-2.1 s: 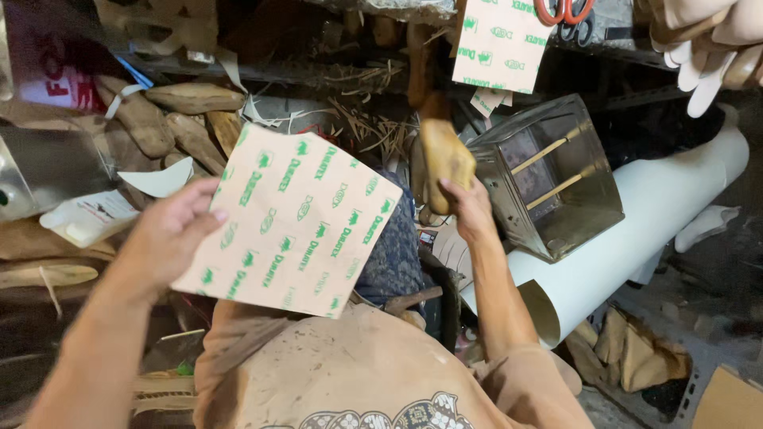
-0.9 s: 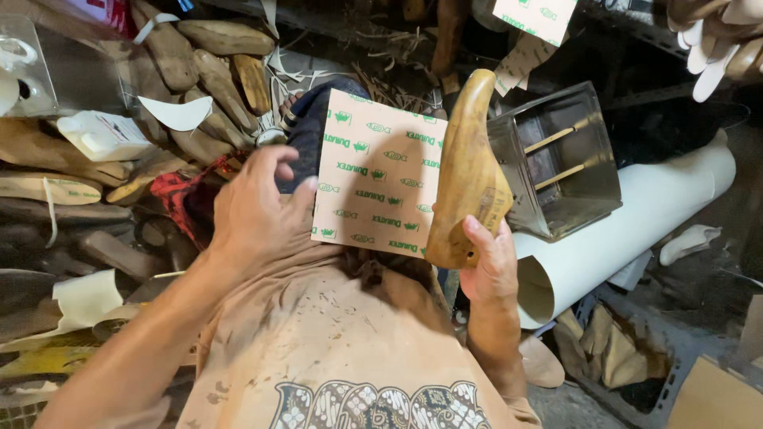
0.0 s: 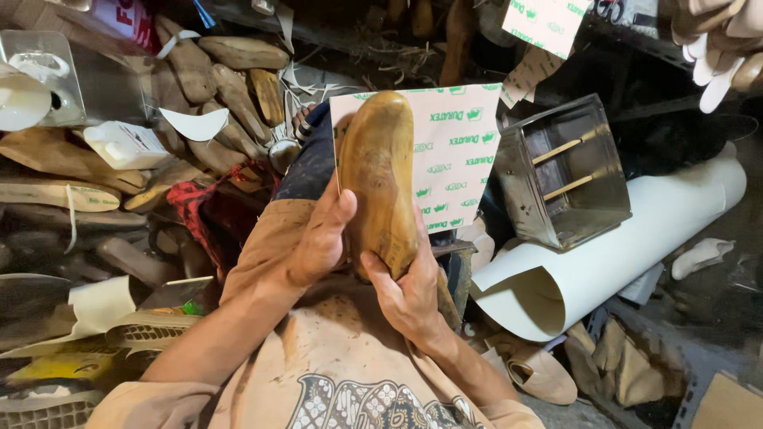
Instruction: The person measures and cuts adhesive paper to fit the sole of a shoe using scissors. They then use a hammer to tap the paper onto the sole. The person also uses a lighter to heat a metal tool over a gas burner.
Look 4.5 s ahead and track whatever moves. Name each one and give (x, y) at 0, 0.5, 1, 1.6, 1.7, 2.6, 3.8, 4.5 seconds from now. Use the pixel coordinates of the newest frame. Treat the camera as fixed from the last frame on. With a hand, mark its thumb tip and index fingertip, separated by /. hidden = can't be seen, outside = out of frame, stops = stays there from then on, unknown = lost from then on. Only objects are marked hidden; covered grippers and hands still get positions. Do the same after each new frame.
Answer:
wooden shoe last: (379, 181) (350, 165) (514, 172) (398, 172) (371, 167) (469, 169) (610, 195) (567, 211)
large square Duratex sheet: (423, 158) (411, 150) (362, 162) (331, 169) (330, 161) (379, 110) (473, 206) (472, 215)
narrow Duratex sheet: (546, 21) (546, 21) (546, 21) (546, 21) (546, 21) (546, 21) (546, 21) (508, 1)
left hand: (361, 198)/(370, 154) (341, 163)/(362, 147) (304, 135)/(321, 113) (281, 200)/(297, 171) (280, 180)/(295, 153) (311, 193)/(292, 149) (481, 195)/(462, 167) (442, 72)/(439, 64)
right hand: (369, 261)/(415, 205) (426, 238)/(447, 176) (513, 262)/(503, 200) (400, 224)/(419, 190) (386, 231)/(410, 180) (467, 247)/(480, 202) (598, 266)/(609, 215) (574, 268)/(549, 227)

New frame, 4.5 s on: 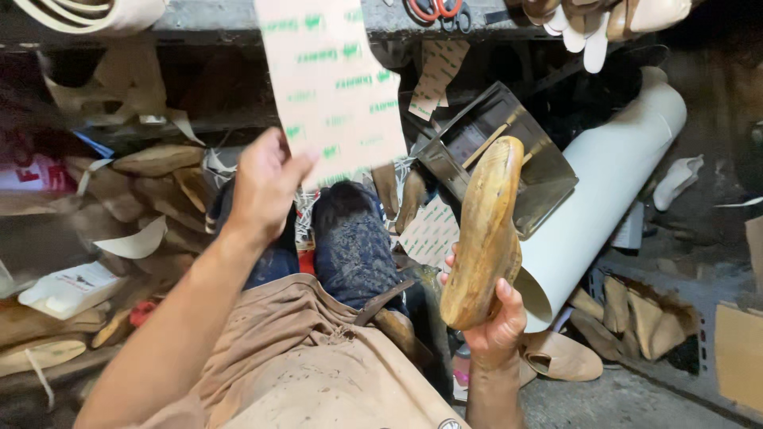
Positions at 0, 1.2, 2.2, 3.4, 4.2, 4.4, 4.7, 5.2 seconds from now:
wooden shoe last: (483, 232) (273, 256) (419, 229) (387, 244) (315, 268) (312, 271) (305, 271) (293, 244)
narrow Duratex sheet: (330, 83) (280, 245) (230, 265) (300, 304) (257, 272) (251, 276) (245, 278) (227, 258)
left hand: (313, 151)/(310, 142) (292, 276)/(290, 241) (162, 271)/(250, 232) (255, 305)/(270, 254) (307, 278)/(312, 267) (299, 280)/(306, 271) (289, 283)/(284, 255) (265, 270)/(256, 238)
right hand: (503, 291)/(476, 250) (315, 332)/(326, 254) (446, 301)/(420, 253) (408, 295)/(410, 267) (330, 343)/(361, 287) (325, 351)/(357, 293) (330, 356)/(353, 289) (401, 341)/(396, 249)

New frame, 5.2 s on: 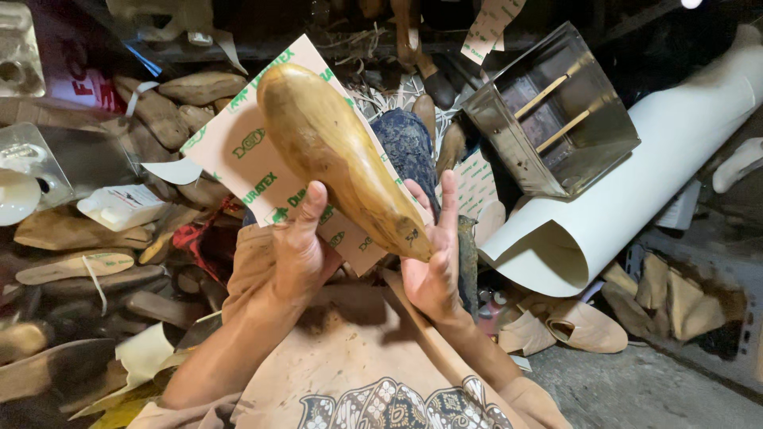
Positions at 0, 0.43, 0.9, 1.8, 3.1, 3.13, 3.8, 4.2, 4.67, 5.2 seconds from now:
wooden shoe last: (342, 161) (414, 214) (386, 227) (343, 141) (295, 147) (289, 152) (225, 142) (245, 136) (174, 107) (207, 137)
narrow Duratex sheet: (280, 161) (371, 251) (414, 256) (345, 121) (349, 149) (344, 150) (276, 113) (288, 105) (243, 85) (283, 117)
red-handled scissors: hidden hidden hidden hidden hidden hidden outside outside (444, 165) (365, 264)
left hand: (314, 182)/(304, 152) (213, 206)/(339, 168) (372, 252)/(411, 203) (355, 201)/(331, 123) (312, 204)/(296, 132) (310, 206)/(290, 132) (258, 198)/(232, 141) (271, 195)/(252, 113) (202, 161)/(186, 102) (236, 199)/(200, 124)
right hand: (447, 265)/(442, 182) (522, 243)/(504, 120) (433, 184)/(413, 79) (341, 220)/(368, 159) (461, 248)/(460, 228) (463, 248)/(462, 229) outside outside (440, 205)/(440, 210) (356, 298)/(360, 285)

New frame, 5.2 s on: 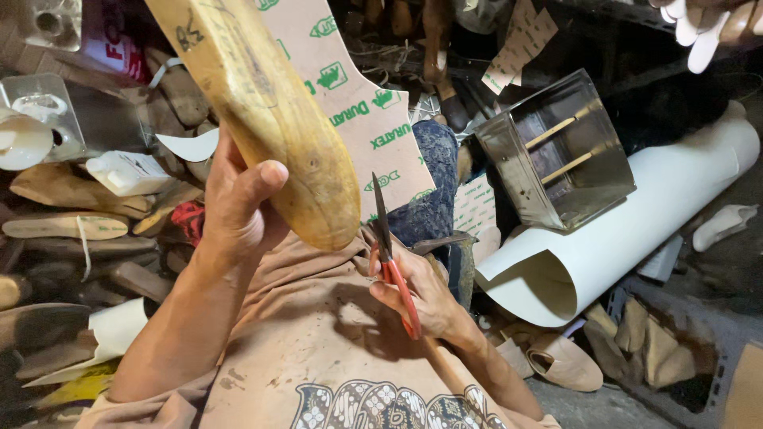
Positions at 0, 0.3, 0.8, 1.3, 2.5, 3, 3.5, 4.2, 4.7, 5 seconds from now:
wooden shoe last: (268, 113) (264, 119) (291, 137) (294, 170) hidden hidden hidden hidden (347, 211) (347, 211)
narrow Duratex sheet: (340, 107) (334, 111) (346, 129) (365, 163) (384, 138) (376, 152) (387, 178) (386, 223) (426, 261) (368, 163)
red-handled scissors: (389, 256) (382, 257) (388, 266) (411, 269) (424, 263) (418, 251) (422, 244) (422, 242) (455, 189) (512, 179)
Duratex sheet offcut: hidden hidden hidden hidden hidden hidden (444, 212) (438, 195) (473, 188) (451, 178)
left hand: (286, 174)/(261, 102) (284, 178)/(257, 106) (304, 179)/(250, 94) (305, 164)/(268, 130) (376, 224)/(381, 219) (380, 205)/(375, 215) (394, 225)/(387, 238) (399, 193)/(395, 218) (427, 194)/(423, 222) (343, 120)/(348, 118)
right hand: (371, 290)/(374, 280) (363, 290)/(366, 280) (377, 294)/(402, 306) (398, 298)/(408, 311) (409, 302)/(416, 320) (402, 291)/(408, 310) (401, 277)/(412, 294) (401, 282)/(406, 286) (416, 257)/(427, 261) (481, 200)/(483, 222)

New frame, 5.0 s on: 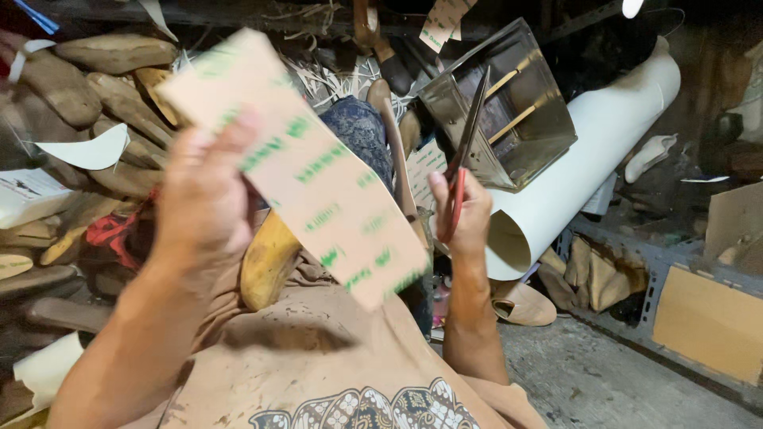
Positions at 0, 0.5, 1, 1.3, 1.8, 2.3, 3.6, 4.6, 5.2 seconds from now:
wooden shoe last: (269, 256) (269, 256) (269, 256) (283, 248) (287, 227) (266, 249) (259, 211) hidden (215, 151)
narrow Duratex sheet: (298, 169) (151, 163) (180, 146) (246, 206) (124, 198) (220, 215) (197, 149) (277, 151) (270, 139)
red-handled scissors: (463, 161) outside outside stops
left hand: (257, 123)/(264, 118) (91, 191)/(73, 165) (65, 213)/(88, 162) (127, 192)/(207, 175) (146, 190)/(127, 162) (298, 256)/(288, 180) (237, 263)/(281, 149) (289, 164)/(346, 132) (288, 150)/(337, 115)
right hand: (433, 182)/(437, 204) outside (341, 170)/(341, 137) (342, 229)/(293, 212) (349, 250)/(333, 205) (302, 302)/(333, 221) (321, 335)/(330, 243) outside outside

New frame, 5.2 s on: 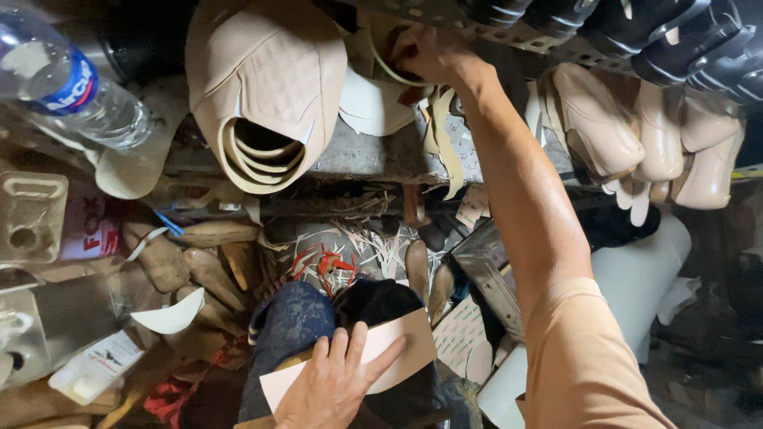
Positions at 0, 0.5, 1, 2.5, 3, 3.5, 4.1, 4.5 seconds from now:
narrow Duratex sheet: (352, 363) (353, 364) (352, 362) (370, 375) stops
cobbler's hammer with wooden handle: outside outside outside outside outside outside outside (495, 396)
left hand: (363, 369)/(408, 343) (363, 369)/(405, 344) (358, 371)/(408, 347) (373, 371)/(410, 345) (375, 373)/(422, 353) stops
right hand: (399, 66)/(387, 66) (410, 32)/(425, 37) (419, 93)/(420, 87) (428, 374)/(427, 368) (439, 357)/(437, 335) (433, 356)/(429, 350) outside (477, 420)/(476, 391)

